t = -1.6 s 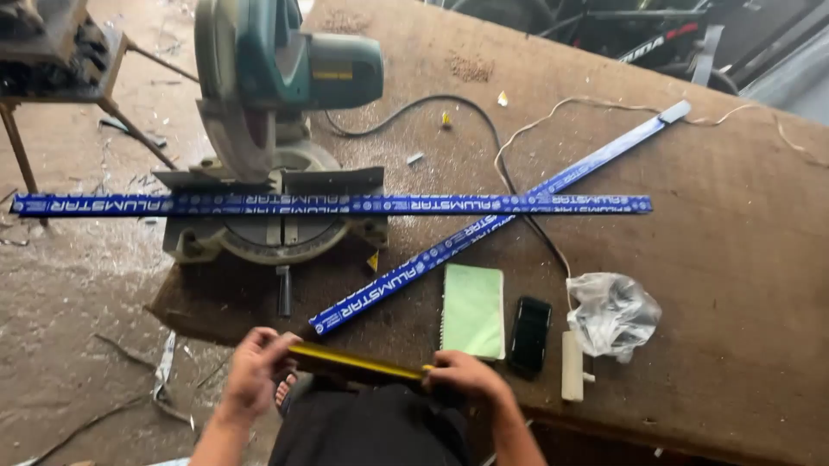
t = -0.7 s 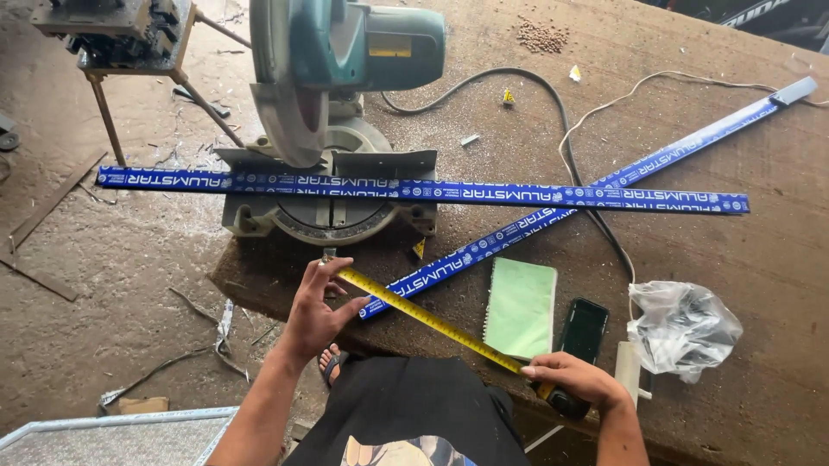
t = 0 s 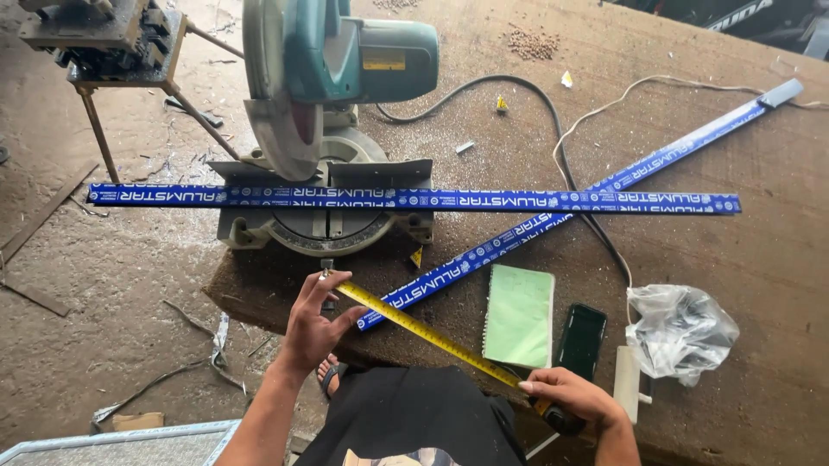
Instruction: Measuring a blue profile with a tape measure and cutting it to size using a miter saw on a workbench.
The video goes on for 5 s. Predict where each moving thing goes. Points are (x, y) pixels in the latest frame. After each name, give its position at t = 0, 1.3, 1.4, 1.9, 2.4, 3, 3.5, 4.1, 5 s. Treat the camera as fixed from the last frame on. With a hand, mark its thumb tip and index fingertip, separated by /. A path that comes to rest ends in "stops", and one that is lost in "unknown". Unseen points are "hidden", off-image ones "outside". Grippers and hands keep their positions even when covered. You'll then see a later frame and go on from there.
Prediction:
yellow and black tape measure: (556, 413) (548, 408) (540, 400) (546, 405) (548, 405) (561, 404) (558, 413) (551, 434) (578, 410)
left hand: (362, 313)/(350, 275) (363, 306)/(349, 268) (362, 305)/(347, 267) (366, 306)/(351, 270) (375, 308)/(359, 270) (382, 310)/(361, 271) (374, 318)/(357, 281) (367, 329)/(351, 293) (381, 317)/(369, 286)
right hand: (520, 385)/(535, 399) (516, 381)/(528, 394) (526, 406)/(520, 398) (545, 422)/(526, 399) (546, 421)/(526, 392) (560, 430)/(539, 384) (556, 440)/(536, 392) (543, 462)/(525, 412) (574, 442)/(553, 394)

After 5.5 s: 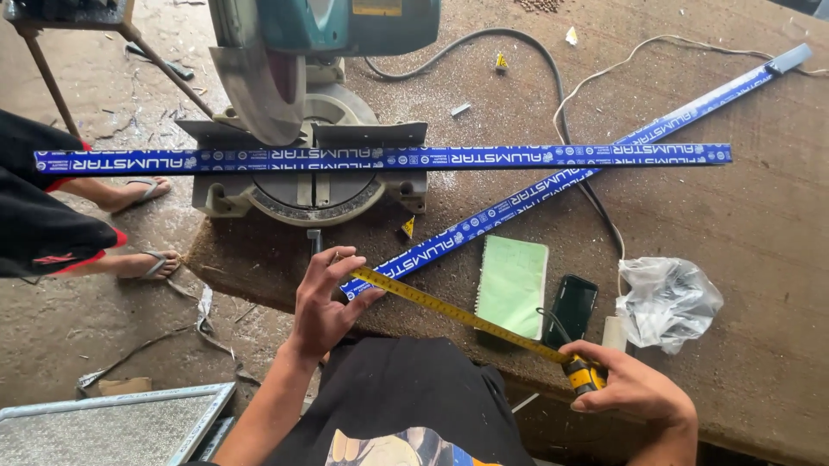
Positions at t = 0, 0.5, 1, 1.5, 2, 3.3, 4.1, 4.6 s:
yellow and black tape measure: (583, 375) (580, 381) (586, 379) (588, 373) (591, 374) (588, 356) (594, 357) (596, 361)
right hand: (575, 405)/(556, 360) (573, 409)/(554, 363) (581, 407)/(559, 363) (584, 401)/(561, 357) (586, 402)/(563, 358) (588, 387)/(563, 345) (592, 389)/(569, 347) (595, 393)/(572, 350)

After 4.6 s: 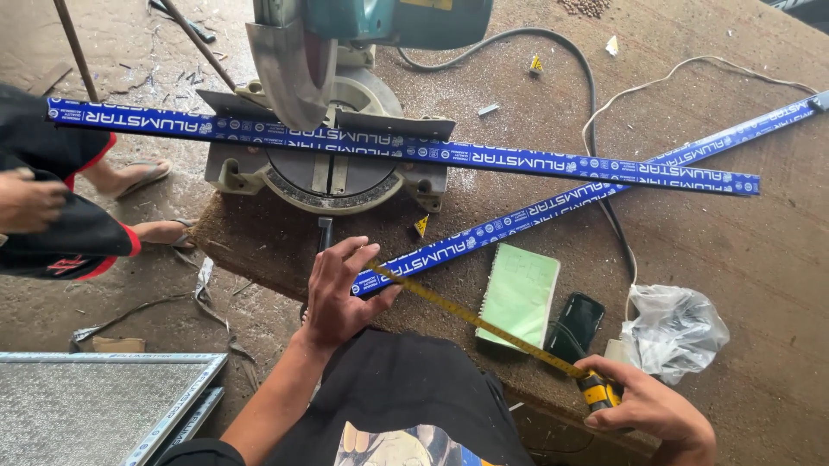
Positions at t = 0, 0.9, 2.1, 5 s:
left hand: (397, 288)/(375, 250) (378, 290)/(382, 259) (397, 303)/(389, 275) (250, 310)/(236, 288)

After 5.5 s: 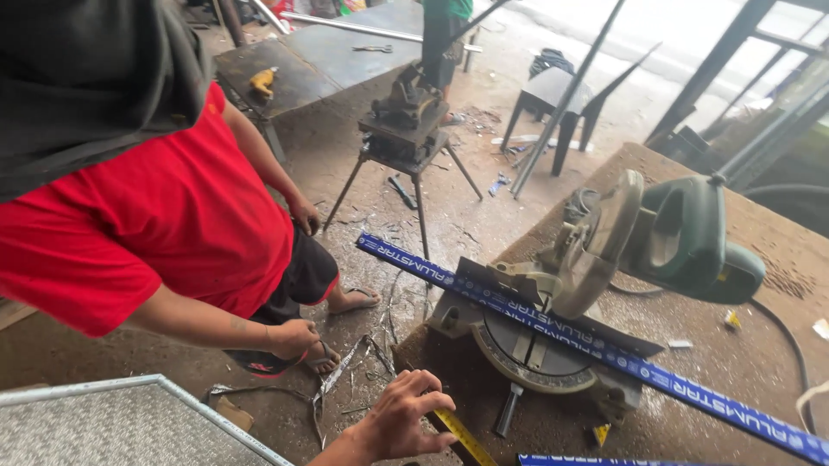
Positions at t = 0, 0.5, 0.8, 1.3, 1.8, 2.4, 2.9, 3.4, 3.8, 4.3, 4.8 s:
left hand: (457, 439)/(452, 410) (440, 431)/(441, 401) (418, 392)/(411, 363) outside outside outside outside outside outside outside outside

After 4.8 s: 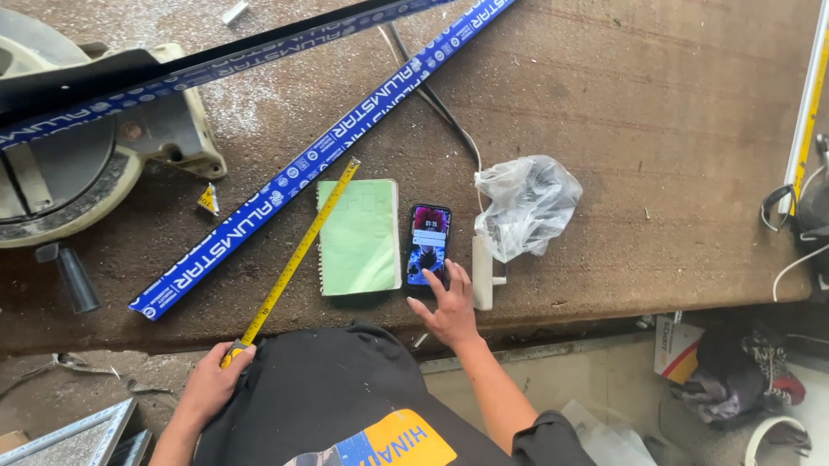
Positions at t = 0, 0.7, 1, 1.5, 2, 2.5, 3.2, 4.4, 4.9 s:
right hand: (413, 297)/(426, 270) (415, 288)/(434, 260) (408, 281)/(427, 252) (413, 299)/(427, 271) (413, 283)/(432, 256) (411, 242)/(431, 211) (426, 275)/(437, 254) (424, 294)/(434, 273) (420, 300)/(430, 278)

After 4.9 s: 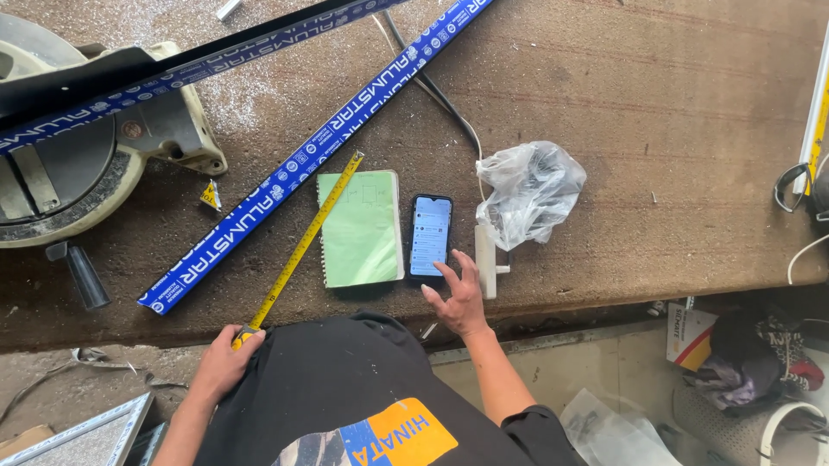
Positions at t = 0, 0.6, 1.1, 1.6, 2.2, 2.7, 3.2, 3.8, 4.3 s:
yellow and black tape measure: (244, 339) (245, 338) (247, 337) (245, 338) (244, 336) (245, 337) (237, 332) (228, 318) (200, 290)
green spiral notebook: (360, 228) (360, 228) (360, 228) (360, 228) (360, 228) (360, 228) (360, 228) (357, 227) (343, 227)
left hand: (261, 333)/(247, 336) (261, 333)/(248, 337) (262, 333)/(249, 337) (262, 332)/(248, 334) (263, 332)/(250, 337) (263, 332)/(249, 336) (253, 325)/(244, 330) (239, 304)/(236, 304) (221, 286)/(211, 270)
right hand: (425, 287)/(435, 265) (421, 290)/(429, 268) (425, 278)/(436, 253) (426, 258)/(442, 229) (422, 293)/(430, 268) (429, 280)/(449, 251) (425, 276)/(457, 246) (347, 272)/(379, 233) (353, 279)/(374, 245)

